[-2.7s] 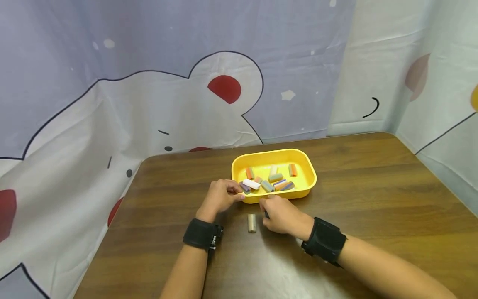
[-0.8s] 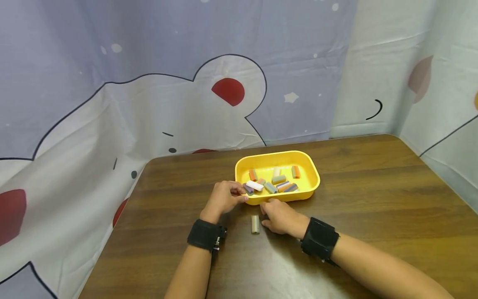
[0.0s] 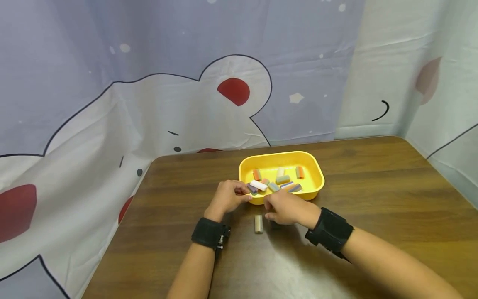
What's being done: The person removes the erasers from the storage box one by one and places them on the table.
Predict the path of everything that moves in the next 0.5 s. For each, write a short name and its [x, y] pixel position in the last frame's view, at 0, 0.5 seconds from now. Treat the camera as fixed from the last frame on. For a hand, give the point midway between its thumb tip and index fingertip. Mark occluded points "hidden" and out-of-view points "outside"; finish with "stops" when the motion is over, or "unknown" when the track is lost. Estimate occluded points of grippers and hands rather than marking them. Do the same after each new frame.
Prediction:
right hand: [265, 212] [266, 187]

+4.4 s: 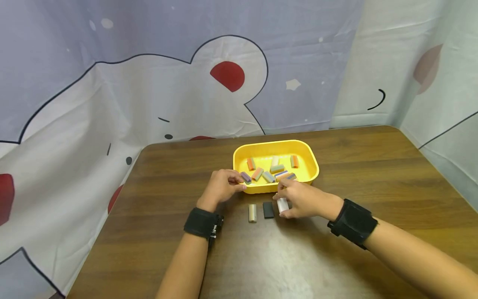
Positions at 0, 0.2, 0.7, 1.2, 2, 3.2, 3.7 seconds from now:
right hand: [275, 206] [275, 210] [274, 211] [274, 211] [274, 211] [271, 184] [271, 163]

